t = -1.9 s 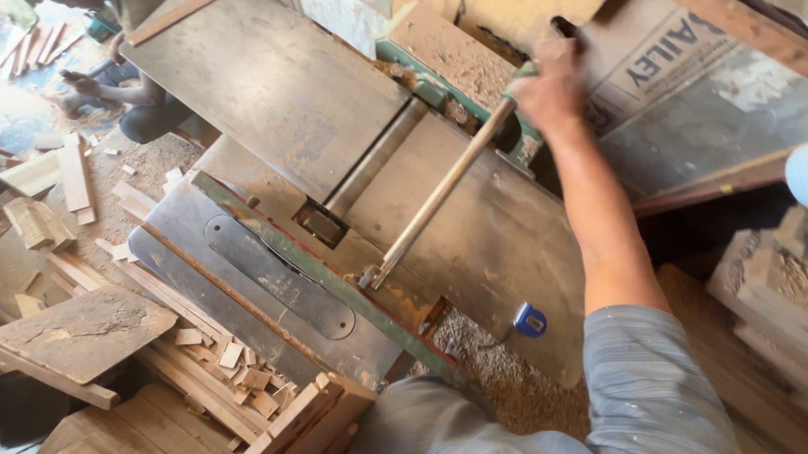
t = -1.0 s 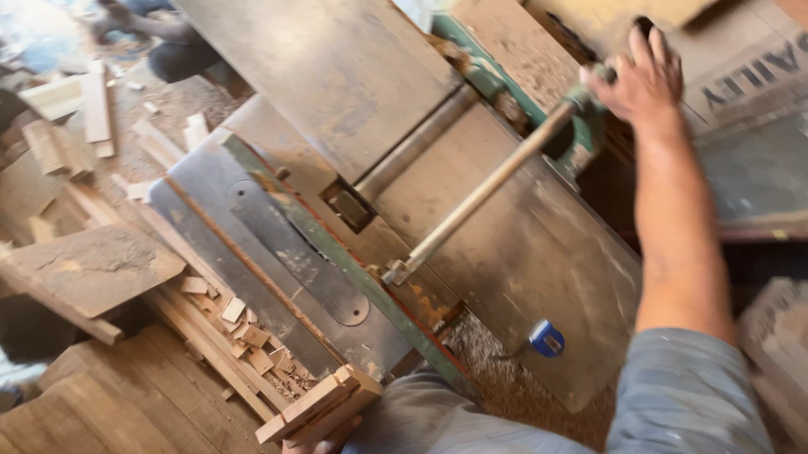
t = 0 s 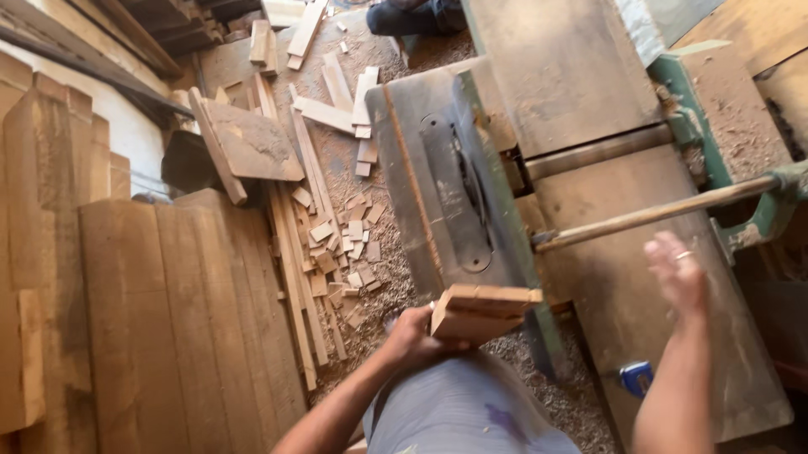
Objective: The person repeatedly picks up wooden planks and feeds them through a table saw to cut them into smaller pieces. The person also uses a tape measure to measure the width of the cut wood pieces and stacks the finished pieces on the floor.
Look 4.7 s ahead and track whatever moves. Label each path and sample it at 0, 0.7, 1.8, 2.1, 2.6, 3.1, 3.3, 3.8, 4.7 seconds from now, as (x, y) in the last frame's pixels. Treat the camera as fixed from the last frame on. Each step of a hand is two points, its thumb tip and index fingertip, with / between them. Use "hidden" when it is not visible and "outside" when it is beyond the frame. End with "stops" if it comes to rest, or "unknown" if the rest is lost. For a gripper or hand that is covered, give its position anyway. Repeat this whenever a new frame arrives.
long wooden plank with tenoned ends: (482, 313) (485, 374) (499, 321) (497, 314) (503, 329) (574, 424) (515, 350) (491, 363) (500, 319)
left hand: (463, 346)/(461, 317) (475, 351)/(483, 350) (477, 303)/(457, 271) (473, 295)/(454, 264) (471, 291)/(467, 264) (549, 404)/(555, 374) (506, 360)/(500, 333) (469, 312)/(476, 312) (484, 317)/(463, 284)
right hand: (652, 245)/(660, 233) outside (548, 418)/(534, 404) (545, 408)/(536, 396) (547, 412)/(546, 402) outside/(636, 442) (627, 437)/(612, 403) outside (546, 420)/(536, 424)

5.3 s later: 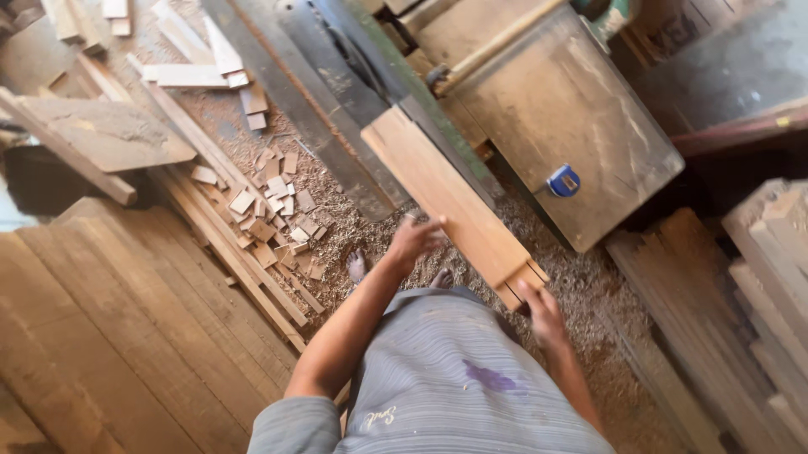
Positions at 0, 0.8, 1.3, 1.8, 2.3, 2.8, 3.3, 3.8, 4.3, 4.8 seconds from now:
long wooden plank with tenoned ends: (453, 206) (649, 203) (580, 126) (580, 126) (580, 126) (580, 126) hidden hidden hidden hidden
short wooden plank with tenon: hidden hidden hidden (323, 392) (323, 392) (323, 392) (318, 391) (339, 367) (371, 338) (376, 331)
short wooden plank with tenon: hidden hidden hidden hidden (307, 394) (307, 394) (307, 394) (307, 394) (307, 394) (320, 377)
left hand: (443, 219)/(430, 213) (515, 254)/(516, 246) (426, 230)/(425, 222) (299, 282)/(298, 281) (392, 373)/(396, 373) (336, 412)/(335, 421) (302, 409)/(299, 439) (326, 379)/(329, 382) (324, 398)/(333, 400) (318, 383)/(318, 392)
right hand: (527, 285)/(518, 287) (650, 276)/(652, 261) (674, 178)/(662, 204) (486, 142)/(504, 124) (492, 134)/(513, 109) (506, 123)/(535, 98) (524, 241)/(526, 240) (412, 267)/(419, 260) (366, 344)/(364, 326) (371, 338)/(371, 325)

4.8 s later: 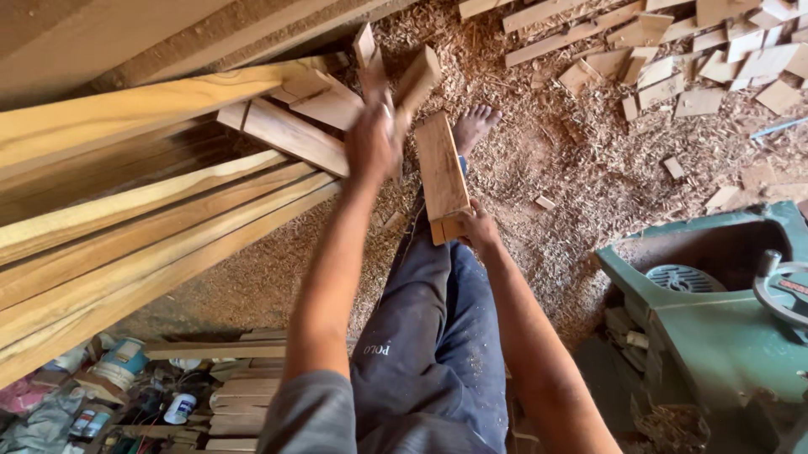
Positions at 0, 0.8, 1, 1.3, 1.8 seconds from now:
short wooden plank with tenon: (443, 177) (454, 204) (455, 211) (457, 238) (516, 302)
short wooden plank with tenon: (414, 86) (432, 143) (434, 146) (446, 151) (522, 209)
pale wooden plank with slotted tenon: (372, 73) (385, 99) (386, 103) (392, 135) (341, 114)
left hand: (413, 104)/(395, 92) (382, 40)/outside (365, 17)/(358, 11) (380, 121)/(384, 108) (294, 110)/(292, 99)
right hand: (450, 203)/(459, 187) (433, 160)/(457, 144) (433, 158)/(456, 141) (448, 168)/(471, 146) (523, 241)/(546, 216)

